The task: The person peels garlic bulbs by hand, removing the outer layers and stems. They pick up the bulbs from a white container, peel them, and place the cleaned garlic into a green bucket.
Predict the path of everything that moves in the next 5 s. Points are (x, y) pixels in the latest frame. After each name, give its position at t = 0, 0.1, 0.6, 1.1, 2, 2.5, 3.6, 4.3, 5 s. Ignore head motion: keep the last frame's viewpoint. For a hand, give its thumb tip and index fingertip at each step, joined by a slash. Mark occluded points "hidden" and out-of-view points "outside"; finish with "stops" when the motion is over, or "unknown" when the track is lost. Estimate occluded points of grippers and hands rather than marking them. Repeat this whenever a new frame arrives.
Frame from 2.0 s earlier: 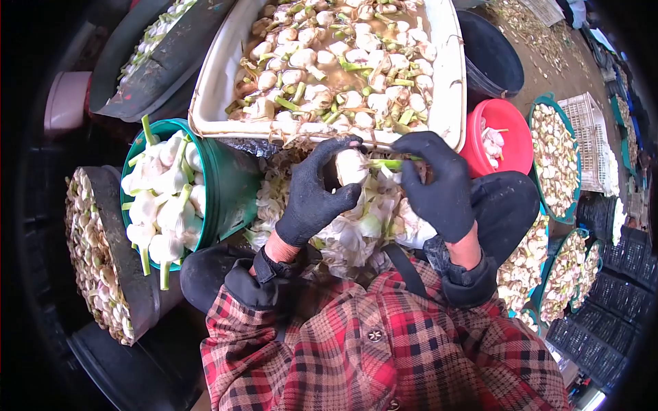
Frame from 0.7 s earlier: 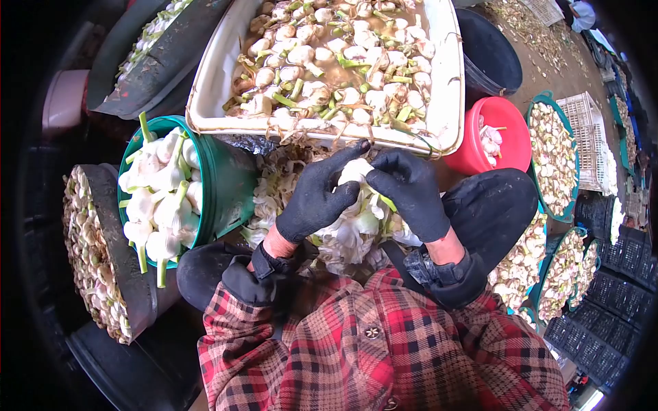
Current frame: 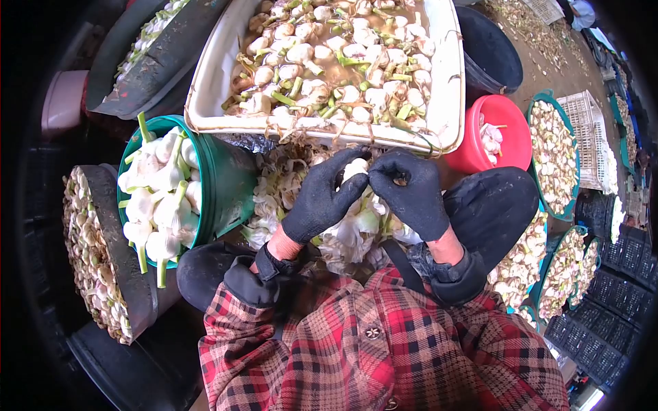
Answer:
left hand: (366, 180)/(364, 151) (364, 179)/(363, 152) (359, 185)/(363, 155) (368, 179)/(360, 146) (340, 163)/(355, 141) (352, 165)/(353, 157) (382, 258)/(381, 243) (367, 230)/(355, 206) (351, 245)/(353, 231)
right hand: (373, 175)/(373, 169) (372, 177)/(373, 172) (376, 169)/(372, 172) (372, 172)/(377, 165) (379, 160)/(374, 164) (364, 192)/(376, 156) (316, 141)/(301, 130) (397, 205)/(389, 192) (287, 120)/(279, 116)

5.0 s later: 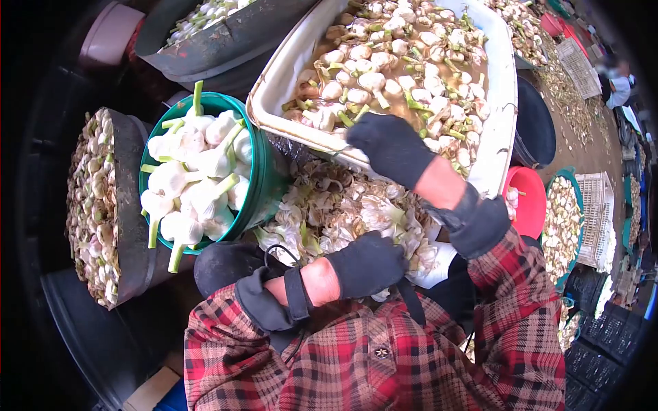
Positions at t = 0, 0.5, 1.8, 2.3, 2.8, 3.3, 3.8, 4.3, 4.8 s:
garlic bulb with green stem: hidden hidden hidden hidden (434, 112) (386, 161) (382, 173) (402, 200) (400, 194)
left hand: (385, 280)/(390, 269) (415, 235)/(419, 224) (412, 237)/(401, 233) (416, 238)/(405, 234) (405, 191)/(388, 154) (388, 172)/(378, 143) (386, 182)/(378, 152) (406, 208)/(408, 166) (409, 203)/(407, 167)
right hand: (360, 149)/(352, 142) (425, 280)/(419, 271) (403, 120)/(396, 100) (388, 121)/(393, 105) (410, 113)/(429, 104) (417, 167)/(419, 159) (408, 187)/(412, 183) (447, 184)/(447, 182) (428, 206)/(429, 192)

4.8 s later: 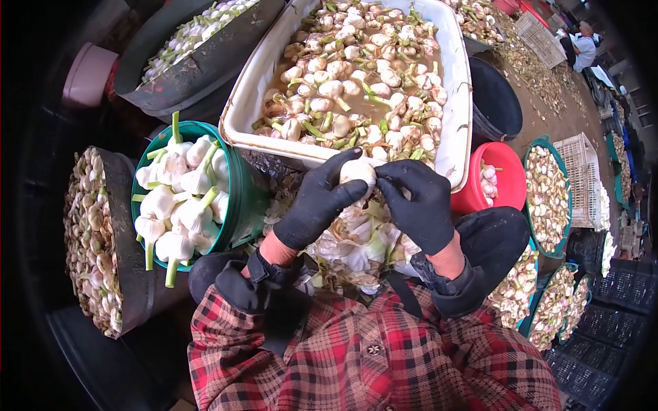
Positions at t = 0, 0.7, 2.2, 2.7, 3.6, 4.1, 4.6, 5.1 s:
garlic bulb with green stem: (357, 177) (366, 196) (316, 181) (318, 206) hidden hidden (329, 220) (331, 229)
garlic bulb with green stem: (331, 89) (331, 89) (331, 89) (331, 89) (331, 142) (340, 157) (351, 170) (349, 173)
left hand: (363, 182)/(362, 154) (376, 210)/(365, 170) (292, 145)/(290, 123) (312, 152)/(321, 139) (330, 156)/(311, 131) (343, 169)/(327, 145) (341, 169)/(348, 143) (355, 178)/(358, 152)
right hand: (384, 183)/(382, 170) (381, 193)/(384, 188) (366, 214)/(360, 194) (338, 106)/(351, 102) (352, 146)/(355, 137) (360, 161)/(362, 157) (403, 152)/(399, 142) (374, 172)/(375, 163)

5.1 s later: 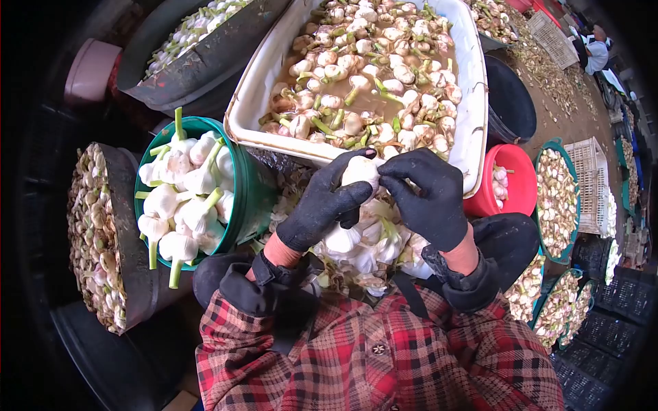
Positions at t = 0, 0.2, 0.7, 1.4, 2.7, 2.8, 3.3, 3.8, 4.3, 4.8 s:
garlic bulb with green stem: (360, 176) (367, 188) (372, 200) (374, 197) (373, 198) (375, 201) (383, 260) outside hidden hidden
garlic bulb with green stem: (359, 83) (359, 83) (359, 83) (359, 83) (359, 83) (359, 83) (359, 83) (359, 83) (354, 81) (351, 103)
left hand: (368, 186)/(371, 155) (376, 200)/(377, 175) (379, 220)/(380, 176) (383, 217)/(372, 180) (386, 211)/(369, 189) (388, 220)/(375, 198) (388, 275)/(410, 230) outside (375, 178)/(369, 161) (332, 127)/(348, 118)
right hand: (389, 179)/(389, 169) (391, 186)/(394, 180) (387, 192)/(390, 187) (393, 181)/(391, 185) (392, 206)/(395, 205) (397, 208)/(401, 206) (423, 209)/(426, 206) (384, 252)/(378, 232) (360, 98)/(352, 94) (370, 82)/(365, 76)

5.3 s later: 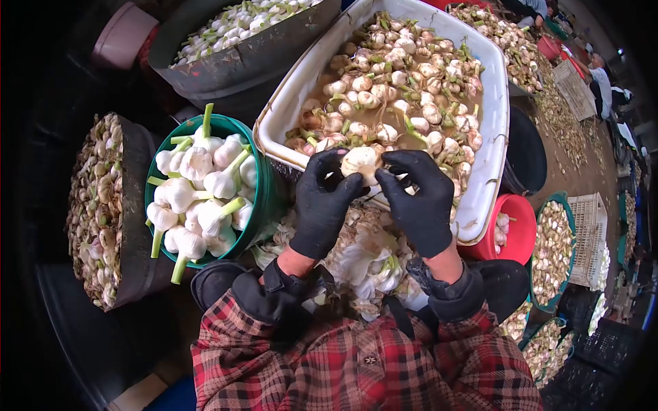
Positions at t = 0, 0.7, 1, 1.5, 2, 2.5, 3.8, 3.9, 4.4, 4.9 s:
garlic bulb with green stem: (361, 163) (368, 180) (372, 184) (378, 189) (382, 198) (383, 205) (382, 204) (379, 204) (389, 220) (386, 218)
left hand: (360, 177)/(345, 152) (365, 195)/(356, 168) (362, 189)/(365, 165) (378, 196)/(380, 175) (380, 199)/(385, 188) (381, 228)/(385, 189) (390, 221)/(385, 190) (389, 221)/(384, 191) (391, 236)/(397, 197) (389, 230)/(393, 207)
right hand: (385, 173)/(391, 159) (390, 187)/(393, 182) (427, 186)/(427, 179) (397, 201)/(399, 190) (400, 203)/(401, 194) (401, 202)/(405, 195) (406, 214)/(408, 202) (403, 212)/(406, 202) (423, 204)/(426, 199) (413, 171)/(411, 162)

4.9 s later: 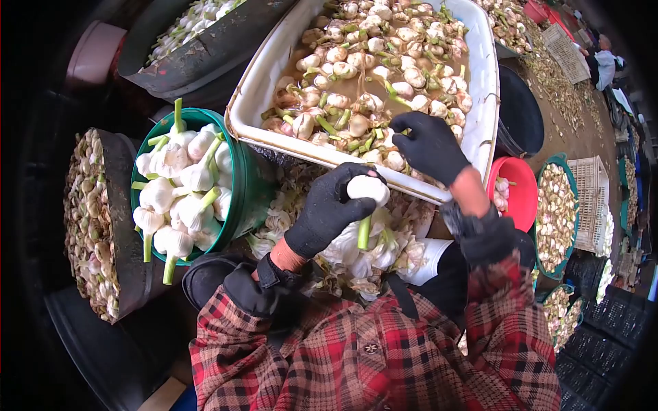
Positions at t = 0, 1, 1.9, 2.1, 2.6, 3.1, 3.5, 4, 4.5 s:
garlic bulb with green stem: (368, 190) (352, 209) (333, 188) (335, 189) (337, 191) (336, 190) (338, 194) stops
brownish garlic bulb: (359, 124) (363, 129) (350, 166) (354, 171) (362, 176) (361, 173) (361, 180) (370, 186) (365, 181)
left hand: (372, 204)/(375, 177) (354, 175)/(368, 164) (356, 180)/(346, 149) (354, 182)/(348, 155) (361, 188)/(357, 162) (365, 186)/(356, 157) (364, 193)/(358, 165) stops
right hand: (396, 137)/(394, 128) (381, 136)/(377, 129) (377, 175)/(376, 161) (377, 181)/(377, 174) (381, 185)/(389, 181) (383, 185)/(385, 172) (385, 188)/(387, 182) (403, 181)/(409, 176) (386, 189)/(390, 185)

